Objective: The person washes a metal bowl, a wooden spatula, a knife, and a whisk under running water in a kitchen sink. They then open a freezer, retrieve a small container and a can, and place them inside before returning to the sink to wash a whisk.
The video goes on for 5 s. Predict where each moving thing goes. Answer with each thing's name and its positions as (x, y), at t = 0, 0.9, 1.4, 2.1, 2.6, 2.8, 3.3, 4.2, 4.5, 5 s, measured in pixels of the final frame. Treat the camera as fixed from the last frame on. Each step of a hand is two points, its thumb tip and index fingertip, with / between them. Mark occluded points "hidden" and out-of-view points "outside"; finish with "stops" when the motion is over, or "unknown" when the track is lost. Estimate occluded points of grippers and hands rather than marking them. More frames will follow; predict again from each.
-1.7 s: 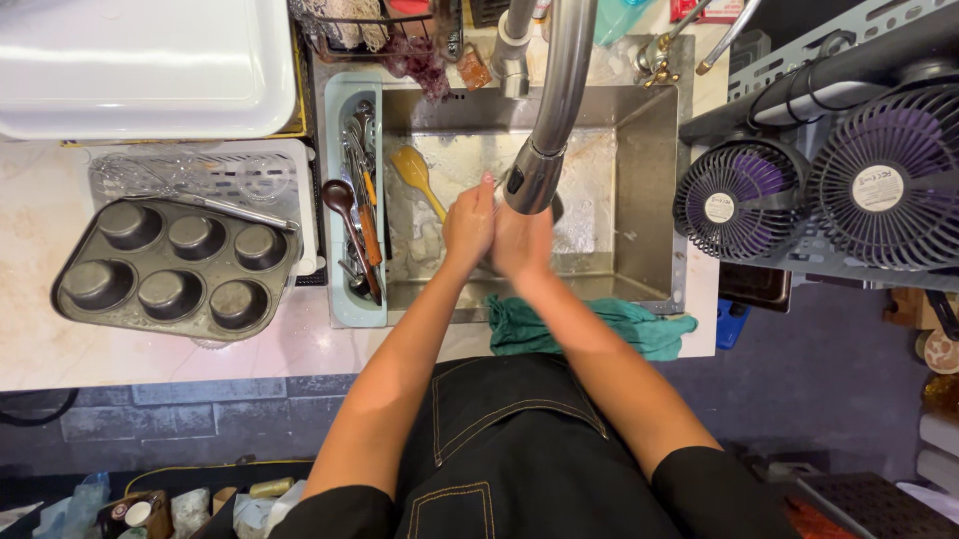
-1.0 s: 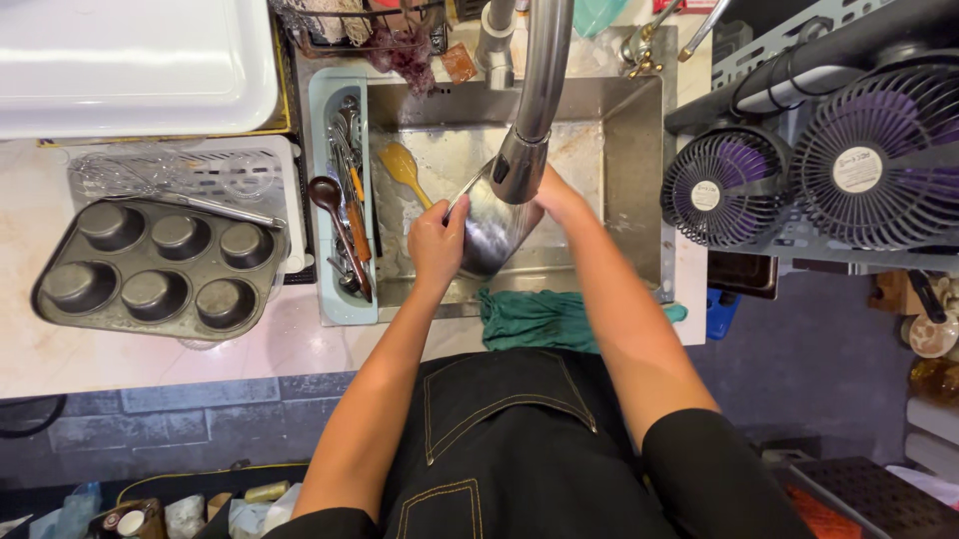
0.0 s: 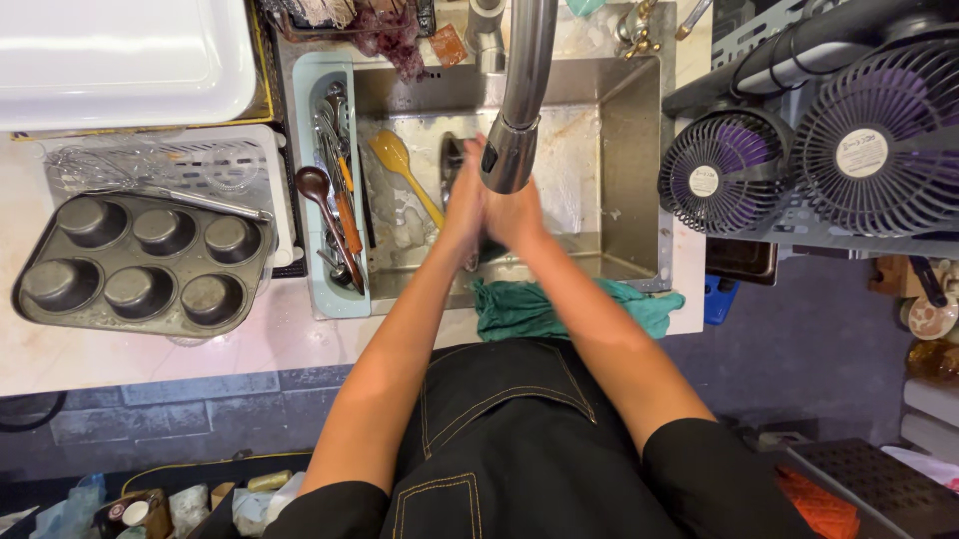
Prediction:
stainless steel mixing bowl: (479, 202) (477, 181) (488, 223) (503, 217) (508, 170) (515, 185) (485, 203) (474, 178) (479, 177) (483, 204)
left hand: (469, 159)/(487, 154) (446, 159)/(474, 161) (465, 190)/(485, 184) (482, 219)/(490, 204) (515, 186)/(517, 177) (503, 183)/(506, 172) (458, 178)/(471, 182) (539, 187)/(523, 168) (544, 206)/(522, 184) (458, 227)/(415, 201)
right hand: (479, 177)/(476, 149) (474, 212)/(467, 177) (472, 183)/(473, 155) (510, 150)/(496, 166) (536, 206)/(505, 202) (555, 185)/(529, 186) (465, 141)/(462, 128) (563, 187)/(537, 196) (502, 231)/(486, 225) (524, 243)/(533, 214)

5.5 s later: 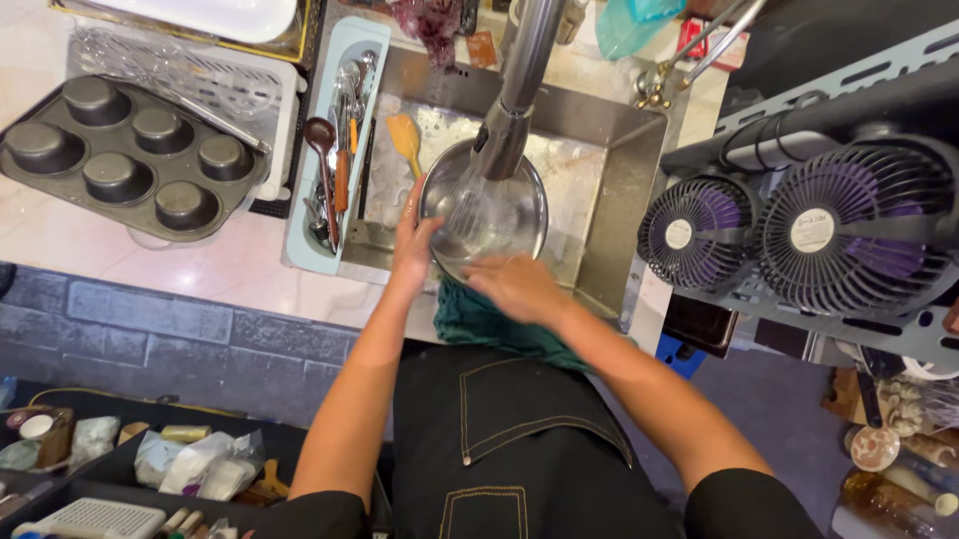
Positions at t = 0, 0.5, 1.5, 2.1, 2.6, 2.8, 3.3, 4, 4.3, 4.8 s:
stainless steel mixing bowl: (484, 213) (486, 201) (488, 189) (525, 194) (476, 163) (498, 172) (466, 204) (463, 205) (479, 213) (510, 187)
left hand: (440, 224)/(425, 176) (440, 207)/(426, 153) (448, 189)/(432, 148) (473, 179)/(464, 170) (507, 183)/(512, 156) (465, 165)/(454, 165) (444, 166)/(448, 141) (416, 144)/(420, 147) (464, 144)/(453, 175) (427, 159)/(447, 165)
right hand: (475, 280)/(468, 263) (467, 224)/(461, 188) (559, 219)/(565, 197) (556, 231)/(584, 199) (484, 211)/(473, 200) (462, 222)/(453, 208) (482, 186)/(471, 171) (485, 203)/(491, 213) (476, 172)/(483, 178) (568, 180)/(541, 178)

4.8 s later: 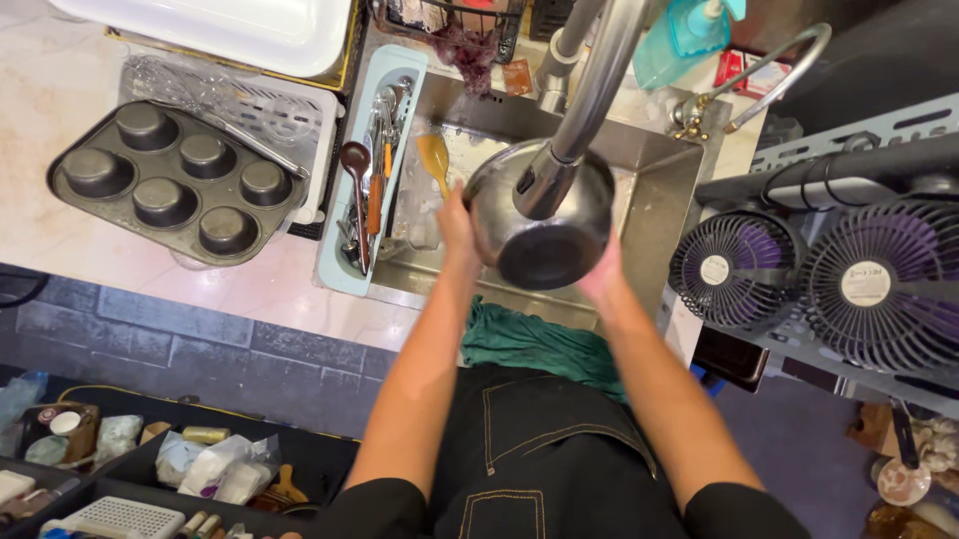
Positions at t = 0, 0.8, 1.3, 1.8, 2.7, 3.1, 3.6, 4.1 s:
stainless steel mixing bowl: (539, 214) (533, 250) (560, 207) (568, 273) (469, 256) (328, 171) (210, 165) (210, 165)
light wooden spatula: (436, 162) (436, 162) (436, 162) (436, 162) (436, 162) (436, 162) (436, 162) (459, 195)
left hand: (457, 184)/(476, 190) (552, 194)/(531, 200) (468, 196)/(498, 215) (498, 241)/(494, 225) (153, 235)/(145, 211) (155, 239)/(135, 207) (185, 216)/(100, 165) (193, 231)/(124, 173)
right hand: (598, 209)/(571, 206) (565, 188)/(565, 209) (577, 216)/(557, 234) (623, 235)/(620, 245) (582, 254)/(570, 297) (424, 179)/(403, 163) (356, 192)/(336, 211) (461, 237)/(476, 212)

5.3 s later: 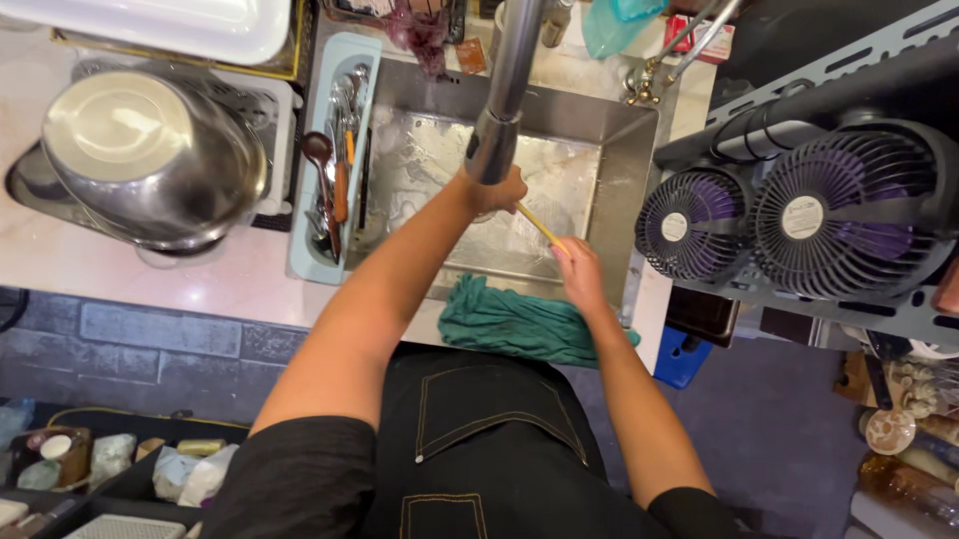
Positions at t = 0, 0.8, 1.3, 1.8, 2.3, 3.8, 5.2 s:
light wooden spatula: (530, 217) (525, 209) (525, 198) (519, 205) (522, 214) (518, 208) (488, 204)
left hand: (529, 186)/(518, 184) (505, 207)/(501, 180) (518, 178)/(503, 175) (535, 150)/(515, 147) (505, 196)/(501, 195) (525, 184)/(494, 183) (483, 176)/(478, 176)
right hand: (555, 246)/(554, 242) (550, 222)/(550, 251) (558, 204)/(548, 233) (535, 217)/(527, 240) (545, 220)/(544, 253) (529, 219)/(541, 232) (489, 216)/(489, 213)

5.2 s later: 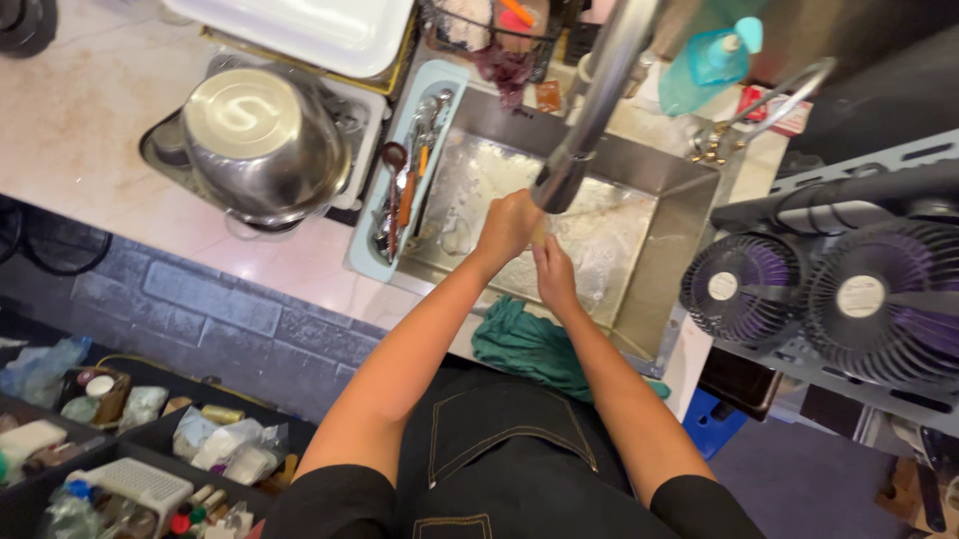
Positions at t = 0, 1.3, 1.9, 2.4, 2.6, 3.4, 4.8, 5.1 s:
light wooden spatula: (539, 232) (555, 224) (538, 227) (524, 216) (536, 216) (540, 220) (436, 176) (415, 154)
left hand: (541, 205)/(535, 204) (544, 227)/(538, 226) (530, 245)/(524, 237) (511, 242)/(501, 242) (536, 234)/(532, 237) (503, 234)/(499, 256) (409, 209)/(402, 194) (409, 212)/(410, 198)
right hand: (538, 244)/(539, 241) (546, 226)/(544, 221) (548, 191)/(559, 187) (554, 183)/(550, 177) (554, 179)/(562, 172) (571, 184)/(584, 170) (416, 193)/(426, 189) (397, 174)/(414, 178)

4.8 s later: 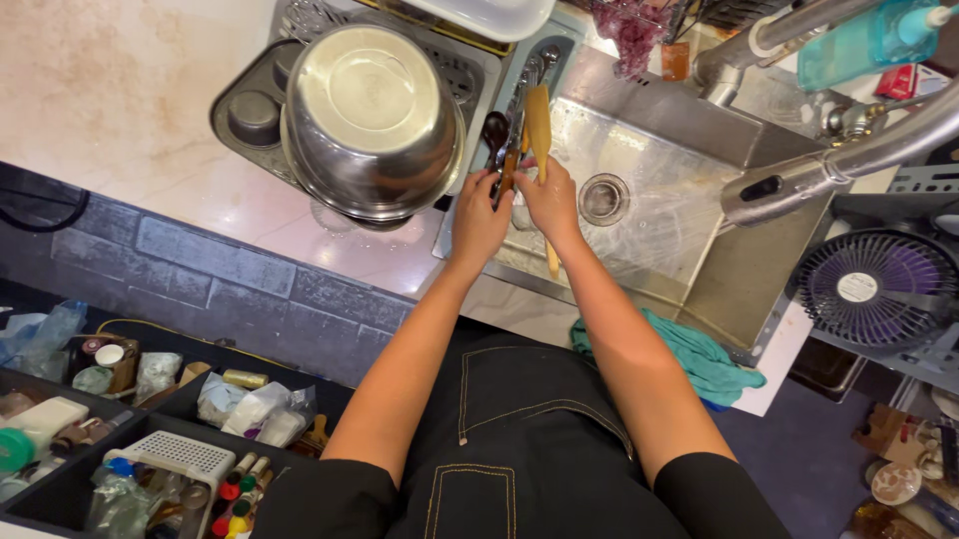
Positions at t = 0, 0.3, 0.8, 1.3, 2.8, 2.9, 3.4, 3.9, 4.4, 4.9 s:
light wooden spatula: (541, 157) (519, 130) (513, 121) (516, 125) (580, 174) (593, 175) (607, 184) (613, 191) stops
dark brown wooden spoon: (494, 147) (498, 145) (498, 138) (497, 143) (572, 195) (581, 199) (598, 209) (604, 217) stops
wooden-handled knife: (511, 156) hidden hidden hidden (562, 161) (574, 162) (592, 168) (600, 172) stops
left hand: (510, 195)/(497, 175) (501, 195)/(497, 178) (503, 209)/(496, 187) (491, 218)/(489, 200) (507, 183)/(494, 156) (506, 181)/(493, 153) (494, 166)/(500, 144) (499, 147)/(502, 147) (502, 136)/(502, 138) (497, 138)/(500, 138)
right hand: (518, 176)/(527, 171) (497, 154)/(513, 158) (499, 147)/(513, 155) (492, 149)/(507, 158) (549, 183)/(552, 188) (561, 185)/(562, 188) (575, 194)/(577, 200) (583, 199)/(583, 205) stops

